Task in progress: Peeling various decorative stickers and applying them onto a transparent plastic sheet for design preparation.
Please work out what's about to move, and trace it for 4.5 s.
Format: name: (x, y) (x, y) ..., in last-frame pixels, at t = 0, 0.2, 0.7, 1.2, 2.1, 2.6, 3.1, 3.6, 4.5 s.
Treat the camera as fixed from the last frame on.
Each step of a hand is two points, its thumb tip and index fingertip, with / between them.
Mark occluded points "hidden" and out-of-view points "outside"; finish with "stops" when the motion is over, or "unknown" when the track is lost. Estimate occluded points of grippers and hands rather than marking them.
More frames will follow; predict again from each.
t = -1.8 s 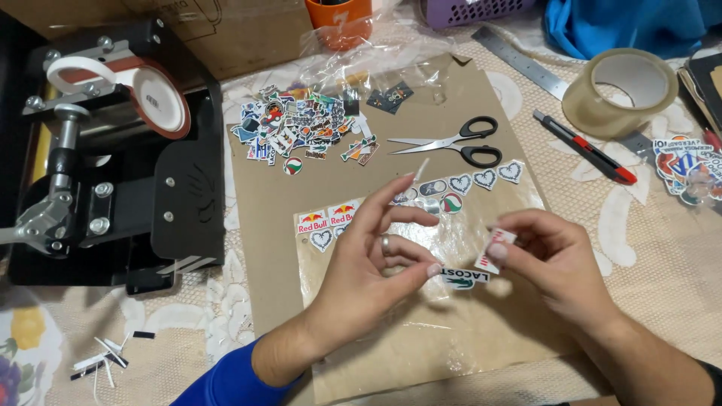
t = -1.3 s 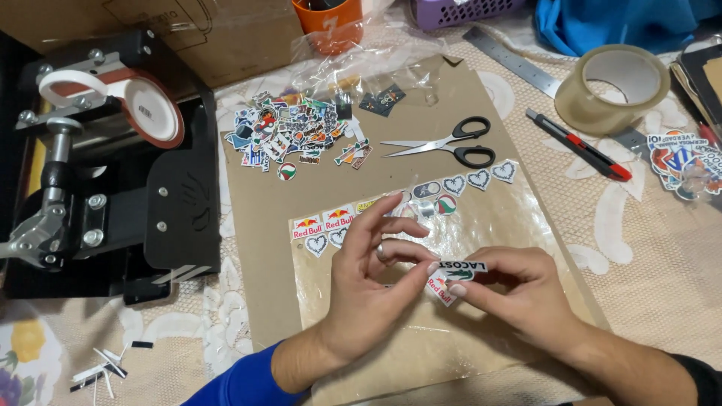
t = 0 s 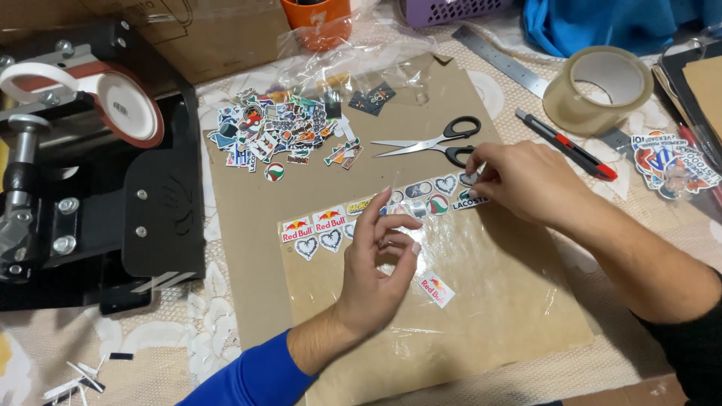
Lacoste crocodile sticker: (470, 200) (465, 223) (471, 288) (474, 290) (467, 201) (466, 197) (465, 197) (471, 197) (471, 200)
thin strip of clear tape: (395, 182) hidden hidden hidden (420, 181) (419, 183) hidden hidden hidden
left hand: (411, 249)/(387, 191) (429, 261)/(386, 203) (440, 312)/(435, 312) (437, 294)/(435, 288) (438, 263)/(412, 192) (436, 263)/(412, 194) (437, 264)/(413, 195) (425, 254)/(423, 207) (400, 232)/(403, 207)
right hand: (476, 189)/(473, 177) (517, 238)/(509, 211) (507, 346)/(501, 326) (509, 354)/(502, 345) (475, 202)/(474, 161) (475, 197)/(469, 154) (481, 199)/(469, 154) (493, 200)/(473, 168) (440, 317)/(427, 267)

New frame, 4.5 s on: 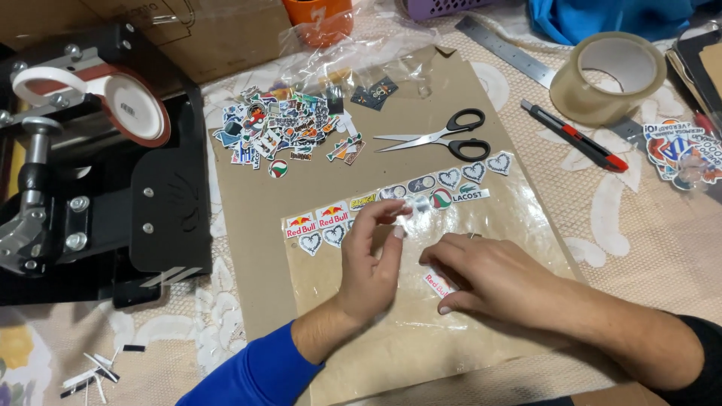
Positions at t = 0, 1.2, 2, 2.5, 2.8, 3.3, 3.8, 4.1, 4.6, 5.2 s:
black-handled scissors: (437, 138) (431, 139) (432, 310) (421, 317) (420, 314) (416, 287) (417, 255) (461, 144) (442, 133) (442, 133)
thin strip of clear tape: hidden hidden (361, 293) (389, 298) (389, 295) hidden hidden hidden hidden hidden
left hand: (397, 230)/(400, 205) (347, 260)/(348, 240) (350, 291)/(357, 281) (374, 298)/(384, 289) (375, 295)/(382, 285) (368, 312)/(346, 307) (353, 303)/(351, 297) (281, 275)/(276, 262) (269, 275)/(272, 260) (280, 303)/(278, 291)
right hand: (440, 314)/(427, 264) (460, 139)/(435, 133) (413, 376)/(434, 324) (398, 368)/(428, 338) (398, 363)/(433, 337) (419, 299)/(442, 299) (415, 274)/(427, 275) (492, 149)/(461, 134) (286, 171)/(269, 142) (287, 208)/(289, 150)

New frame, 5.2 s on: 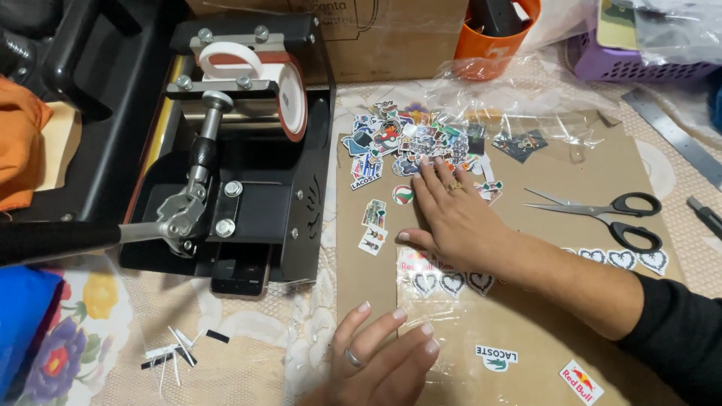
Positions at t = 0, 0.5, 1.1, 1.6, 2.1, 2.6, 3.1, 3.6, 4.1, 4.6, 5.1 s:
small blue butterfly sticker: hidden hidden hidden (444, 156) (666, 268) (640, 272) outside outside outside outside outside
round volleyball sticker: (403, 194) (389, 205) stops
left hand: (425, 359)/(431, 348) (424, 356)/(429, 351) (418, 356)/(431, 348) (415, 355)/(431, 347) (388, 324)/(387, 316) (385, 319)/(381, 309) outside outside outside outside outside
right hand: (400, 237)/(415, 177) (433, 159)/(425, 146) (436, 176)/(429, 159) (449, 170)/(450, 167) (673, 272)/(675, 267) (646, 272)/(645, 270) outside outside outside outside outside

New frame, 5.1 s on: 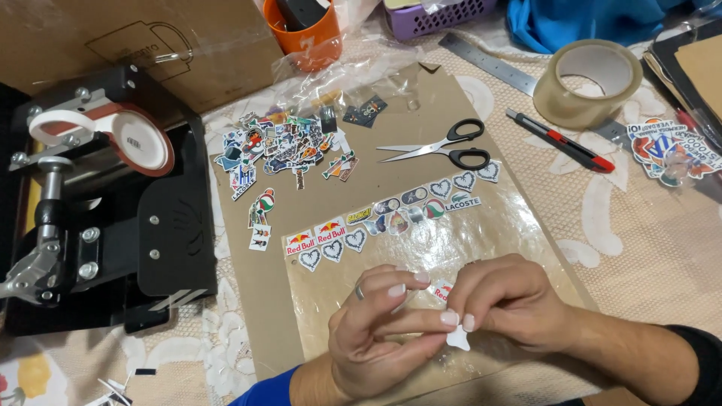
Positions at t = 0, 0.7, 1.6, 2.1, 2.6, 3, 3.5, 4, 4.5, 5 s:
small blue butterfly sticker: (458, 337) (460, 337) (456, 340) (490, 176) (486, 189) (481, 191) stops
thin strip of clear tape: hidden hidden hidden hidden hidden hidden hidden (128, 235) (213, 274) (241, 266)
left hand: (448, 334)/(398, 292) (450, 333)/(408, 310) (440, 332)/(389, 308) (437, 291)/(416, 260) (439, 289)/(421, 255) (440, 289)/(420, 254) (428, 274)/(433, 262) (131, 291)/(94, 235) (198, 301)/(200, 274) (227, 300)/(233, 263)
right hand: (468, 323)/(465, 329) (469, 320)/(467, 328) (491, 334)/(464, 329) (499, 179)/(496, 172) (490, 187)/(497, 162) (491, 188)/(492, 163) (488, 136)/(489, 133) (469, 145)/(443, 126) (461, 149)/(446, 134) (456, 130)/(454, 128)

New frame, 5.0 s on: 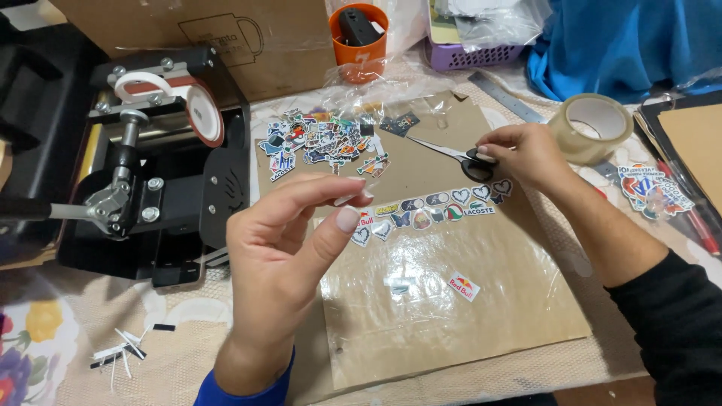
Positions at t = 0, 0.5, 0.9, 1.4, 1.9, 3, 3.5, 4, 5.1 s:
Lacoste crocodile sticker: (400, 285) (400, 285) (400, 285) (400, 285) (400, 285) (400, 285) (411, 281) (400, 274) (414, 292)
thin strip of clear tape: (369, 189) (371, 166) (373, 150) hidden hidden hidden hidden hidden hidden
left hand: (356, 212)/(360, 187) (361, 205)/(365, 175) (365, 199)/(363, 164) (369, 191)/(363, 158) (370, 190)/(364, 155) (408, 300)/(406, 249) (396, 290)/(410, 256) (393, 277)/(368, 230) (403, 290)/(387, 243)
right hand: (482, 149)/(479, 147) (495, 172)/(475, 162) (513, 181)/(519, 152) (521, 168)/(506, 158) (504, 202)/(493, 183) (458, 297)/(428, 263) (453, 290)/(427, 259) (451, 271)/(432, 249) (462, 309)/(417, 292)

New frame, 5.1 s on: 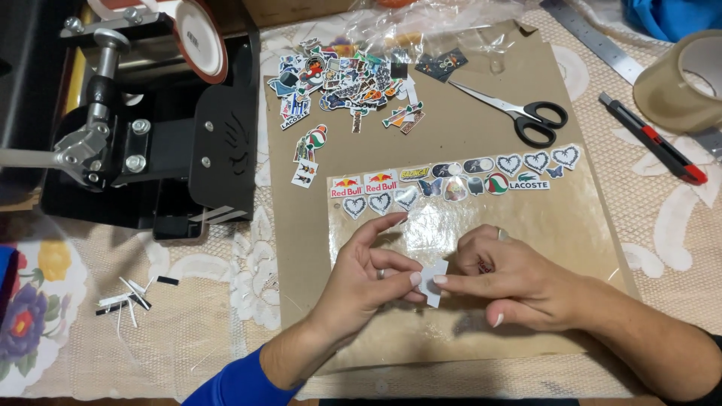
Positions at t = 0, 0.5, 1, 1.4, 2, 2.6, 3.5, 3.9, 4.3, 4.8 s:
black-handled scissors: (514, 111) (514, 111) (514, 111) (514, 111) (514, 111) (514, 111) (514, 111) (518, 122) (508, 114) (487, 244)
Lacoste crocodile sticker: (432, 282) (452, 297) (569, 196) (576, 186) stops
left hand: (419, 278)/(406, 217) (437, 295)/(417, 222) (412, 263)/(380, 200) (407, 262)/(377, 200) (408, 258)/(380, 198) (408, 260)/(381, 199) (402, 252)/(407, 244) (406, 253)/(412, 239) stops
right hand: (490, 317)/(435, 287) (451, 307)/(438, 317) (584, 197)/(579, 194) (585, 185)/(586, 196) (590, 193)/(595, 205) (579, 180)/(602, 184) (612, 155)/(616, 154) (562, 136)/(538, 110) (546, 135)/(520, 103) (462, 264)/(466, 245)

